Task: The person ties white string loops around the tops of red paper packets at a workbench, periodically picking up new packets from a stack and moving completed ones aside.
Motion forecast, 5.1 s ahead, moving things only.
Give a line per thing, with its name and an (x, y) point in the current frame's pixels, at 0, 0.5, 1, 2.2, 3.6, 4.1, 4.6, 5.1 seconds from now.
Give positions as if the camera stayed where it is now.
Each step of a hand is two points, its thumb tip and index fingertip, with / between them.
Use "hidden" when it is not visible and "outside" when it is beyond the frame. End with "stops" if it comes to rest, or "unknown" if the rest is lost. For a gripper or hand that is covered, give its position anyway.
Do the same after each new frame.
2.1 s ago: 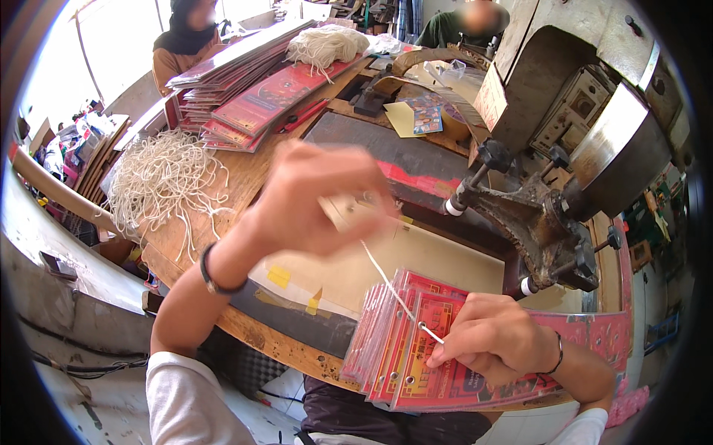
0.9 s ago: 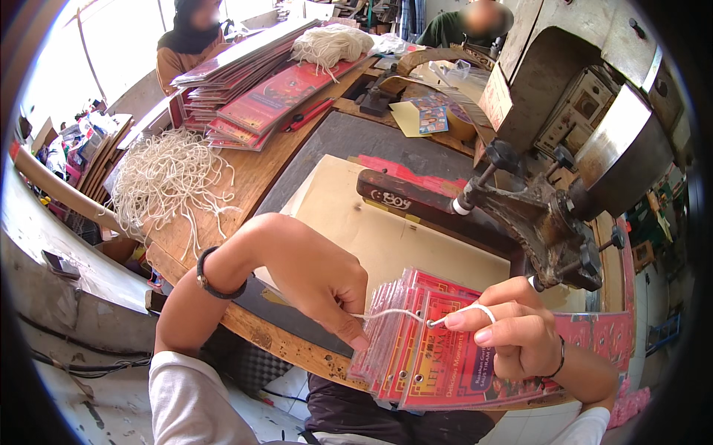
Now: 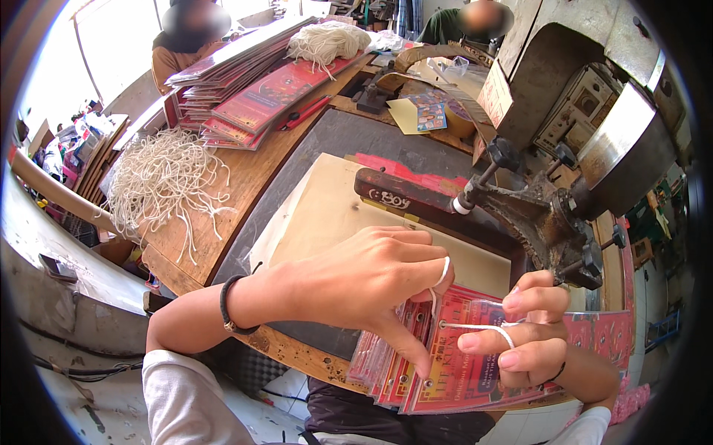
white string: (448, 325) (447, 325) (438, 302) (433, 295) (440, 297) (426, 319) (430, 324) (434, 324)
long red paper packet: (541, 356) (545, 355) (543, 355) (556, 349) (559, 346) (538, 344) stops
left hand: (413, 370)/(424, 295) (428, 326)/(437, 283) (438, 332)/(429, 299) (425, 295)/(393, 279) (429, 332)/(420, 305) (405, 379)/(401, 318) (403, 382)/(394, 320) (405, 382)/(396, 321)
right hand: (477, 364)/(489, 359) (478, 371)/(484, 365) (463, 365)/(449, 358) (443, 356)/(424, 347) (464, 320)/(468, 279) (451, 341)/(457, 310) (445, 366)/(464, 358) (442, 377)/(461, 362)

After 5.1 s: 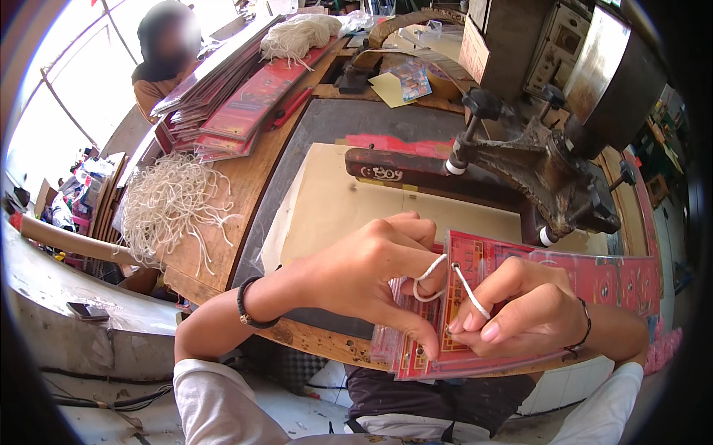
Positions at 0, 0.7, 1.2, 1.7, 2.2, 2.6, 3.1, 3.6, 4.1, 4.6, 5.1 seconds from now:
white string: (442, 291) (445, 283) (447, 295) (447, 300) (444, 300) (449, 283) (448, 278) (443, 283) (450, 276) (443, 283) (447, 283)
long red paper packet: (553, 300) (562, 301) (570, 300) (570, 302) (565, 303) (574, 308) (573, 304) (570, 301) (574, 299) (567, 297) (557, 302)
left hand: (424, 354)/(405, 294) (428, 344)/(431, 300) (446, 349)/(439, 322) (439, 356)/(440, 327) (436, 356)/(442, 325) (440, 332)/(436, 294) (440, 330)/(429, 290) (445, 333)/(435, 304) (446, 334)/(446, 287) (441, 336)/(439, 294) (457, 347)/(463, 292)
right hand: (460, 345)/(472, 328) (457, 347)/(457, 330) (465, 362)/(467, 358) (470, 362)/(467, 362) (463, 356)/(460, 357) (460, 334)/(468, 332) (464, 329)/(469, 329) (463, 332)/(466, 328) (478, 335)/(479, 334) (478, 325)/(467, 321) (467, 316)/(464, 297)

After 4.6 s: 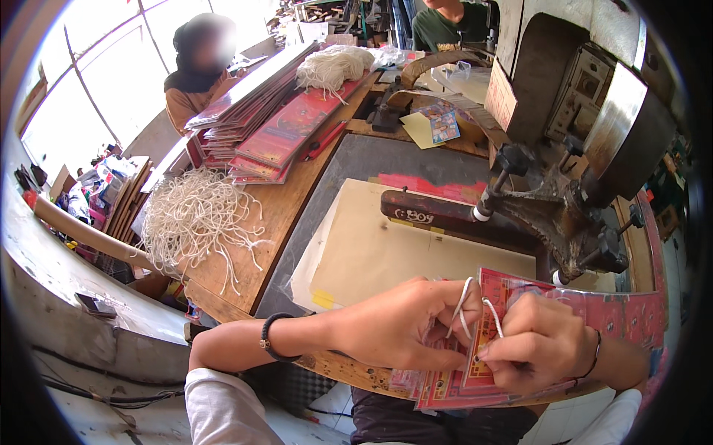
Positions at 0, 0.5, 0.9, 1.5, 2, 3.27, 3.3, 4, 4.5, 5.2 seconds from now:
white string: (466, 320) (469, 321) (443, 326) (442, 306) (441, 310) (427, 295) (427, 295) (427, 294) (453, 302) (464, 336)
left hand: (459, 367)/(461, 330) (475, 377)/(483, 329) (469, 351)/(470, 332) (457, 323)/(463, 314) (463, 331)/(473, 310) (454, 329)/(458, 316) (454, 330)/(457, 316) (447, 326)/(448, 311) (436, 249)/(450, 273) (443, 359)/(463, 318)
right hand: (493, 358)/(485, 355) (483, 350)/(484, 333) (473, 344)/(487, 325) (472, 332)/(483, 304) (479, 321)/(488, 308) (469, 329)/(482, 318) (470, 328)/(482, 318) (465, 325)/(478, 313) (502, 309)/(513, 295) (479, 359)/(489, 353)

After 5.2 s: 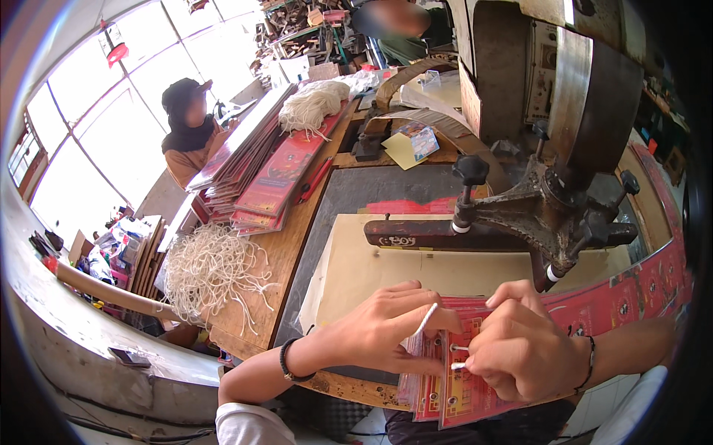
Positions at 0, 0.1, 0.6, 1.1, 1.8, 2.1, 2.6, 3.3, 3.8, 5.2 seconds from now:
white string: (451, 346) (456, 342) (467, 326) (446, 345) (438, 364) (436, 363) (429, 357) (424, 358) (423, 350) (423, 343)
long red paper packet: (566, 339) (567, 338) (579, 318) (570, 324) stops
left hand: (442, 369)/(451, 329) (449, 361)/(446, 327) (436, 388)/(432, 369) (433, 396)/(450, 352) (439, 358)/(441, 360) (438, 352)/(432, 355) (432, 352)/(438, 347) (431, 352)/(418, 347) (430, 353)/(426, 340) (435, 342)/(417, 334)
right hand: (468, 366)/(469, 361) (467, 371)/(467, 367) (470, 376)/(463, 376) (473, 360)/(476, 344) (468, 368)/(473, 354) (473, 365)/(469, 353) (471, 364)/(463, 353) (471, 358)/(463, 349) (473, 359)/(462, 351) (479, 391)/(470, 367)

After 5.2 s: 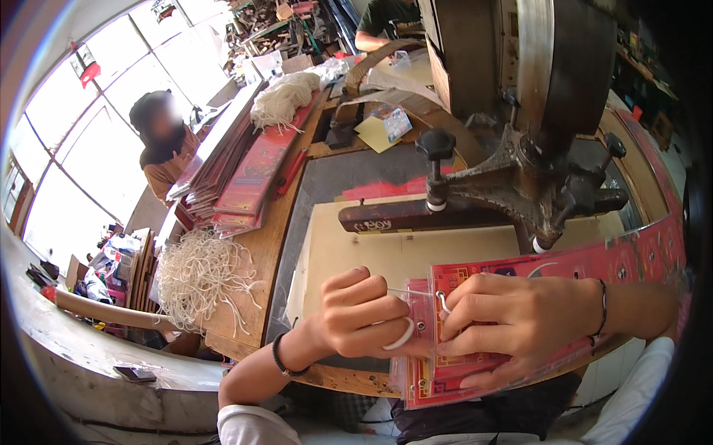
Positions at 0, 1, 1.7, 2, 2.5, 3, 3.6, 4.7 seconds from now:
white string: (408, 330) (444, 306) (443, 304) (447, 302) (446, 303) (449, 302) (445, 307) (438, 314)
left hand: (422, 328)/(401, 321) (427, 361)/(424, 344) (428, 358)/(417, 346) (427, 356)/(422, 345) (428, 363)/(431, 345) (430, 361)/(438, 346) (424, 356)/(426, 348) (418, 356)/(427, 334)
right hand: (471, 376)/(458, 352) (470, 375)/(454, 352) (465, 376)/(446, 352) (464, 379)/(447, 355) (464, 378)/(448, 357) (465, 378)/(451, 355) (462, 379)/(444, 357) (459, 372)/(456, 358)

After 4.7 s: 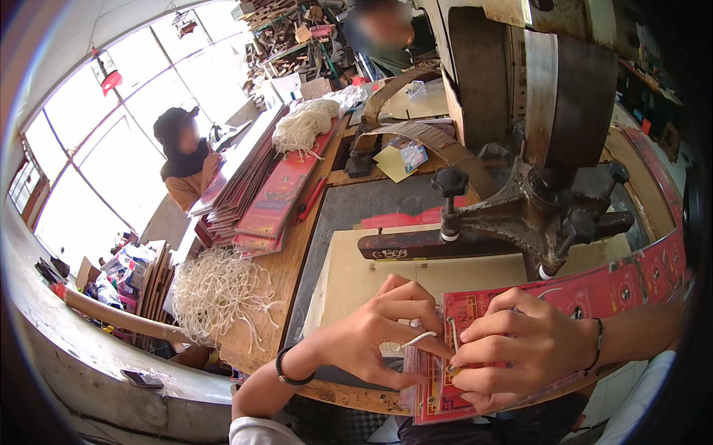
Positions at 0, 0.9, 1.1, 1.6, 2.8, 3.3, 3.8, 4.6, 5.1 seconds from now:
white string: (448, 336) (457, 336) (456, 336) (423, 357) (433, 339) (463, 366) (463, 376) (449, 383) (456, 402)
long red paper packet: (568, 320) (570, 317) (566, 318) (566, 323) (567, 325) (570, 325) (568, 327) (563, 334) (575, 332)
left hand: (428, 376)/(437, 355) (437, 383)/(445, 360) (435, 368)/(441, 359) (417, 364)/(421, 356) (432, 348)/(440, 333) (437, 380)/(457, 346) (436, 357)/(452, 338) (435, 344)/(442, 335) (442, 341)/(452, 323)
right hand: (466, 390)/(463, 377) (472, 408)/(478, 390) (484, 383)/(491, 385) (462, 396)/(458, 370) (460, 375)/(455, 363) (486, 364)/(478, 360) (487, 394)/(492, 391) (464, 424)/(450, 428) outside

